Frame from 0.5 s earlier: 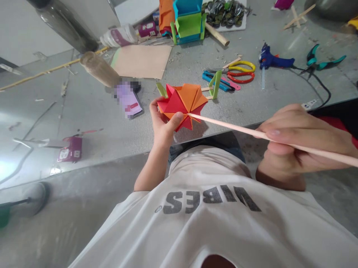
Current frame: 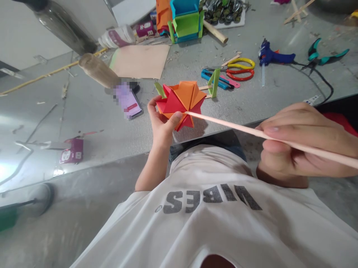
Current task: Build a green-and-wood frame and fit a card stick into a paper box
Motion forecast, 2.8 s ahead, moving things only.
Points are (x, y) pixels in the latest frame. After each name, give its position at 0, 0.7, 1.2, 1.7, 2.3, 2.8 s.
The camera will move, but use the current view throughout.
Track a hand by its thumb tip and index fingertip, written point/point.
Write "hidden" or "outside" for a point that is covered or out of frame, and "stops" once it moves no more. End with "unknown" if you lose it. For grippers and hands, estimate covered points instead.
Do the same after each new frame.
orange and red folded paper wheel: (181, 103) (180, 102) (185, 101) (200, 105) (221, 109) (213, 123)
long peach rolled card stick: (266, 136) (257, 158) (261, 165) (256, 133) (220, 119) (215, 126)
left hand: (180, 111)/(160, 99) (177, 113)/(157, 96) (189, 121)/(160, 98) unknown
right hand: (253, 143)/(259, 144) (228, 146)/(227, 150) (211, 137)/(209, 137) (222, 124)/(221, 120) (249, 119)/(237, 115) (222, 127)/(221, 123)

